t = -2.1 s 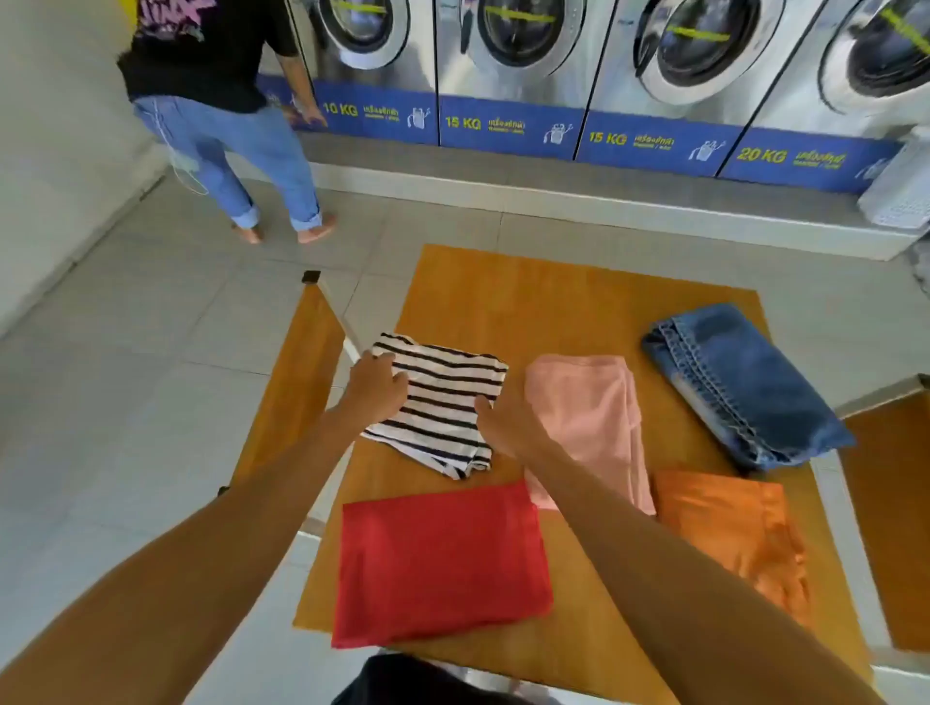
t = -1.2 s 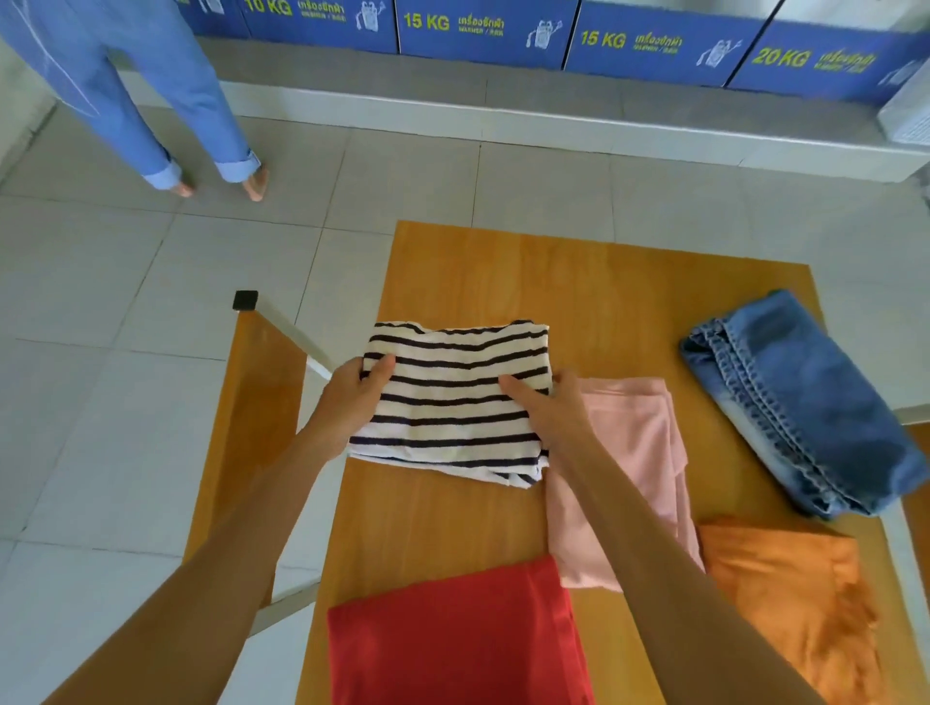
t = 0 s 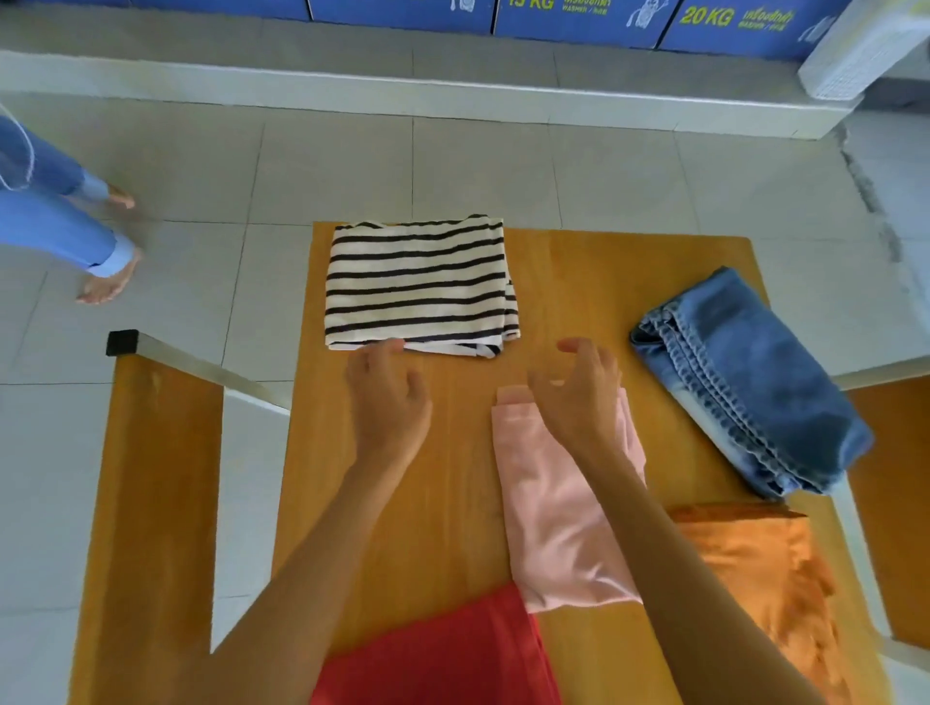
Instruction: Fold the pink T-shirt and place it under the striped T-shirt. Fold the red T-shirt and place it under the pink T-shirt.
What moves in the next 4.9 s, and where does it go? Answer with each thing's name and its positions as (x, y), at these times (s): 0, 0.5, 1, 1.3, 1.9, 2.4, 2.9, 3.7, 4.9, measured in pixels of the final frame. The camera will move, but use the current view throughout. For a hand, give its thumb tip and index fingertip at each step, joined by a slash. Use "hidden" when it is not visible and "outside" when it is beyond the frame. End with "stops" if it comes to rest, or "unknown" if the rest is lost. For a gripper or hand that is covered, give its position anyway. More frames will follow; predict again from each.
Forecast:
pink T-shirt: (559, 499) (571, 495) (550, 490) (492, 471) (426, 425) stops
red T-shirt: (443, 661) (443, 661) (443, 661) (443, 661) (443, 661) (443, 661) (449, 599) (431, 575) (417, 583)
left hand: (417, 365)/(399, 339) (538, 498)/(503, 489) (517, 452)/(455, 411) (432, 460)/(376, 464) (349, 413)/(314, 426) (377, 645)/(359, 610) (448, 586)/(428, 519) (400, 613)/(348, 571) (590, 480)/(582, 428)
right hand: (537, 372)/(561, 344) (593, 452)/(626, 455) (608, 517)/(664, 507) (552, 459)/(575, 450) (506, 388)/(512, 391) (455, 600)/(480, 541) (491, 599)/(529, 587) (455, 629)/(457, 552) (675, 513)/(679, 484)

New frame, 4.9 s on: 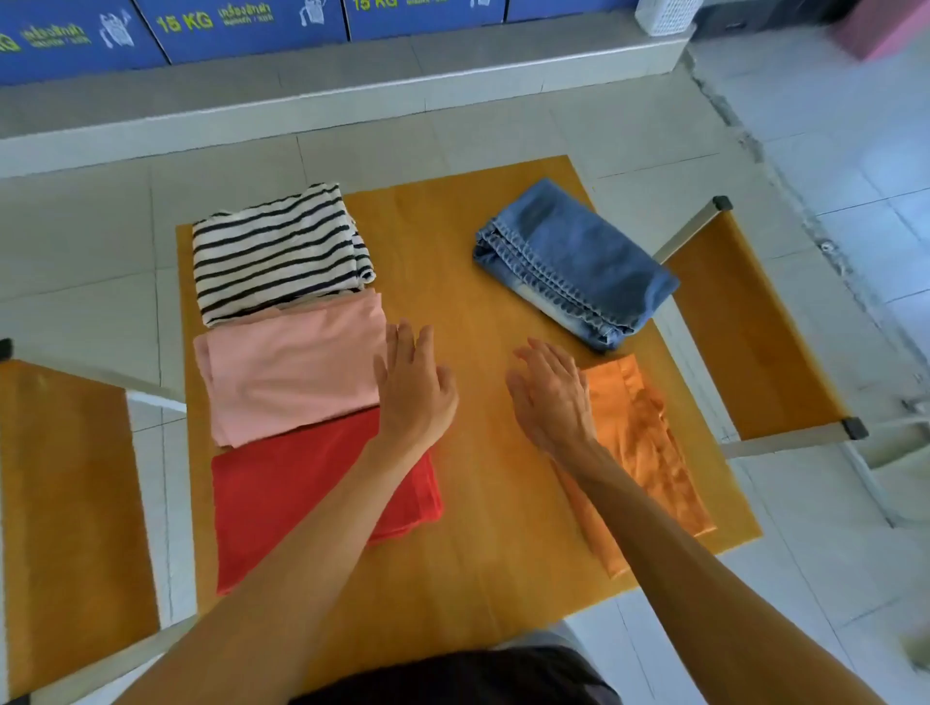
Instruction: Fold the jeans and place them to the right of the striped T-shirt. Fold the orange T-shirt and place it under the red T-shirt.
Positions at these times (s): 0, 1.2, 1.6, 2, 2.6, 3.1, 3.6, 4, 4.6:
blue jeans: (573, 265) (476, 218) (443, 211) stops
orange T-shirt: (635, 458) (635, 458) (635, 458) (635, 458) (591, 500) (529, 545) (428, 615) (355, 613) (362, 605)
left hand: (435, 364)/(423, 326) (465, 277)/(447, 230) (445, 281)/(418, 231) (531, 313)/(501, 283) (542, 453)/(506, 459) (467, 551)/(445, 548) (332, 661)/(306, 642) (227, 655)/(235, 664) (227, 645)/(223, 649)
right hand: (513, 373)/(518, 353) (522, 244)/(536, 203) (495, 228)/(501, 184) (571, 295)/(584, 271) (632, 473)/(661, 442) (595, 504)/(599, 519) (500, 559)/(510, 572) (435, 575)/(443, 563) (436, 573)/(442, 569)

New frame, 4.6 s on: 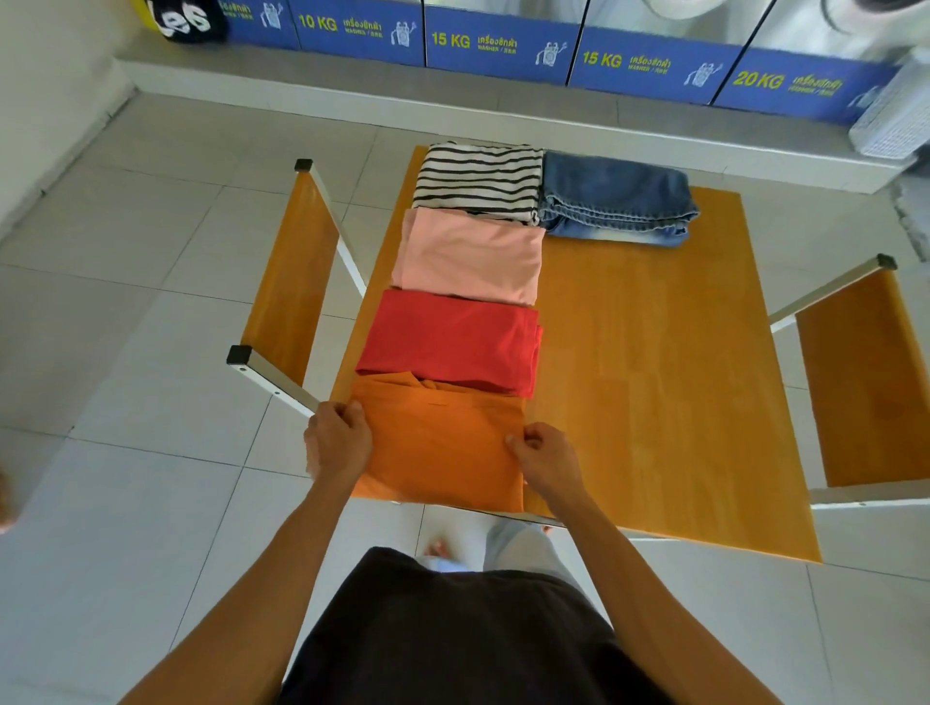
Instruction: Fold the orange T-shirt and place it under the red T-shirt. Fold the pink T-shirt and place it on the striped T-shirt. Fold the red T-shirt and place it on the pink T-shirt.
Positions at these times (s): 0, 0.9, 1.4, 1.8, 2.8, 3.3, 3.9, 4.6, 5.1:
pink T-shirt: (469, 257) (469, 257) (469, 257) (469, 257) (474, 238) (481, 154) (482, 167) stops
left hand: (353, 399)/(342, 410) (362, 375)/(358, 362) (388, 282)/(393, 278) (415, 230)/(419, 235) (416, 191)/(412, 212) (419, 108)/(419, 131) (425, 123)/(423, 148) (395, 248)/(386, 254) (404, 291)/(391, 318)
right hand: (512, 432)/(515, 436) (533, 412)/(529, 412) (546, 313)/(543, 314) (548, 253)/(548, 277) (530, 205)/(537, 224) (542, 121)/(545, 148) (546, 135)/(543, 164) (545, 256)/(557, 260) (498, 303)/(523, 336)

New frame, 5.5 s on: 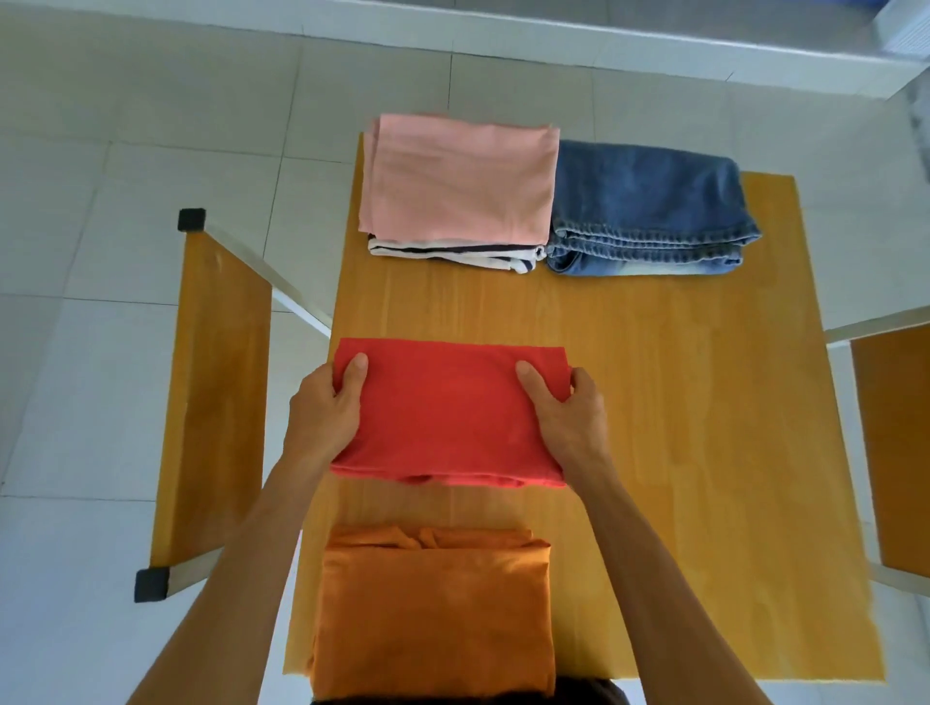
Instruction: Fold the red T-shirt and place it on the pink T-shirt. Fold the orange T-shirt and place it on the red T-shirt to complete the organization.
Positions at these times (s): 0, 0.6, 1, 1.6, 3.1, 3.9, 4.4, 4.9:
red T-shirt: (449, 411) (472, 144) (465, 149) (462, 160) (458, 192) stops
orange T-shirt: (433, 616) hidden hidden hidden (437, 594) (471, 530) (482, 508) (472, 481)
left hand: (362, 349)/(357, 362) (386, 79)/(380, 120) (377, 87)/(374, 127) (374, 118)/(353, 135) (361, 590)/(321, 571) (392, 496)/(373, 500) (397, 474)/(386, 480) (382, 434)/(371, 426)
right hand: (523, 361)/(543, 377) (558, 88)/(559, 130) (551, 103)/(551, 137) (551, 122)/(557, 160) (500, 583)/(554, 568) (564, 487)/(572, 496) (559, 455)/(561, 475) (559, 425)/(568, 461)

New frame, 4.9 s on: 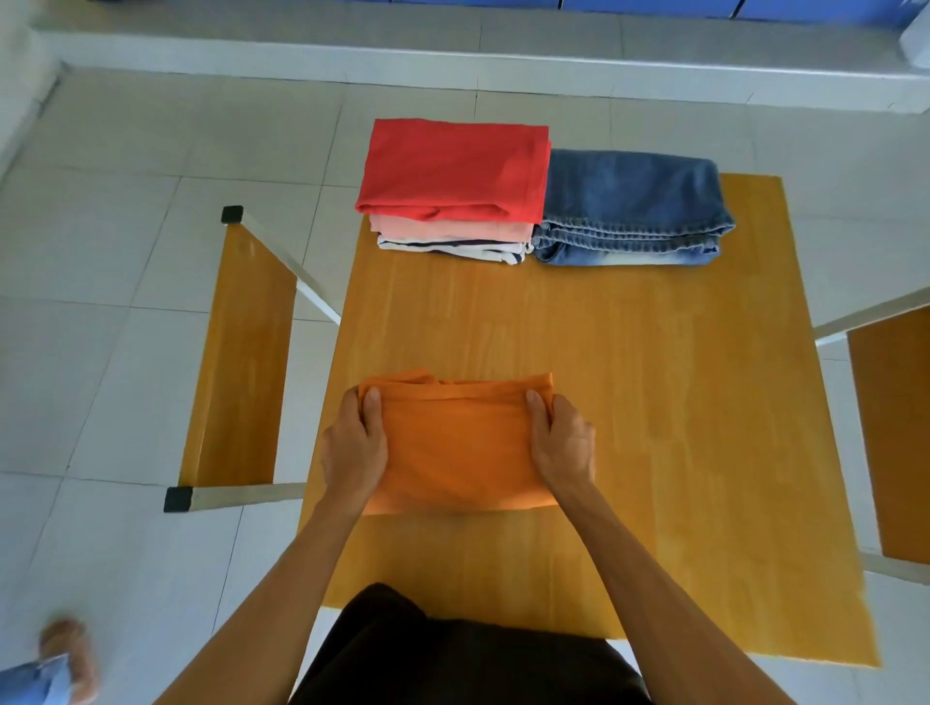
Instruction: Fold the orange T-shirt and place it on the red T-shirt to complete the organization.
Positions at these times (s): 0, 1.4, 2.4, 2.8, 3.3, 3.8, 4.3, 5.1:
orange T-shirt: (458, 443) (448, 145) (448, 140) (449, 136) (447, 142) (451, 145) (451, 145) (450, 164)
left hand: (374, 390)/(369, 390) (384, 103)/(390, 149) (407, 88)/(409, 102) (394, 75)/(392, 95) (425, 132)/(423, 105) (445, 119)/(448, 106) (452, 141)/(454, 109) (406, 99)/(406, 108)
right hand: (537, 393)/(546, 427) (541, 125)/(540, 159) (513, 104)/(520, 117) (543, 78)/(544, 91) (489, 134)/(502, 116) (473, 103)/(482, 88) (482, 144)/(500, 119) (402, 143)/(419, 120)

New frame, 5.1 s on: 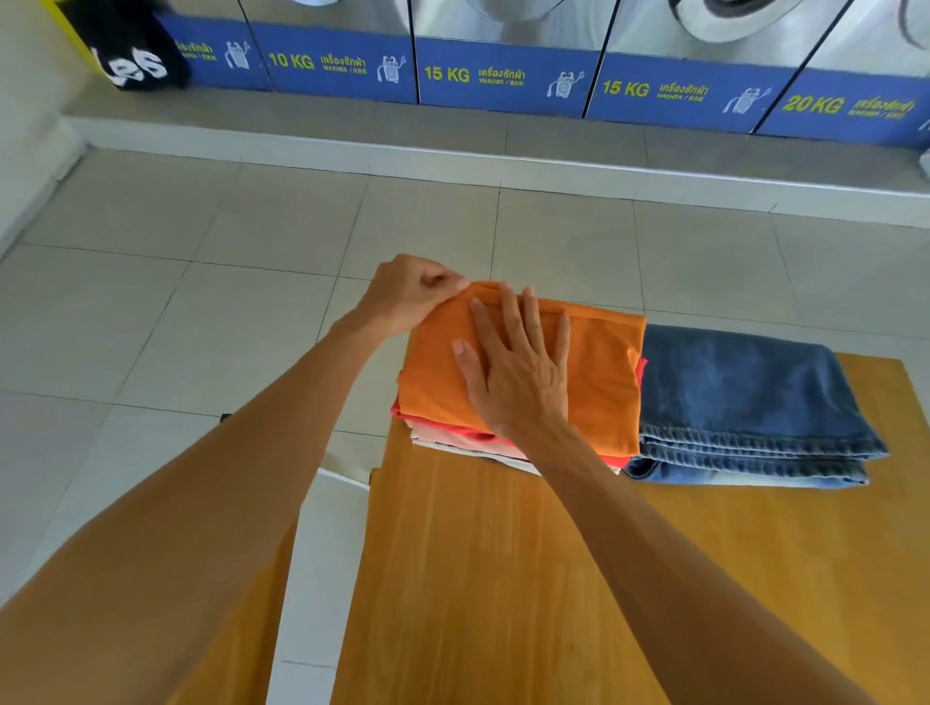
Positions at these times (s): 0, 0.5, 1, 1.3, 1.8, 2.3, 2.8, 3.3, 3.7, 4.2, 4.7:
left hand: (467, 279)/(462, 281) (478, 265)/(477, 272) (520, 299)/(512, 299) (490, 265)/(480, 276) (401, 405)/(395, 403) (459, 342)/(465, 295) (584, 358)/(553, 300) (577, 349)/(544, 297) (532, 320)/(523, 284) (475, 311)/(469, 282) (481, 306)/(479, 283)
right hand: (462, 339)/(480, 300) (452, 352)/(469, 308) (491, 356)/(535, 317) (489, 359)/(533, 318) (447, 333)/(456, 294) (544, 334)/(556, 300) (629, 305)/(627, 319) (643, 338)/(660, 399) (655, 404)/(657, 415) (584, 341)/(604, 315) (518, 324)/(530, 294)

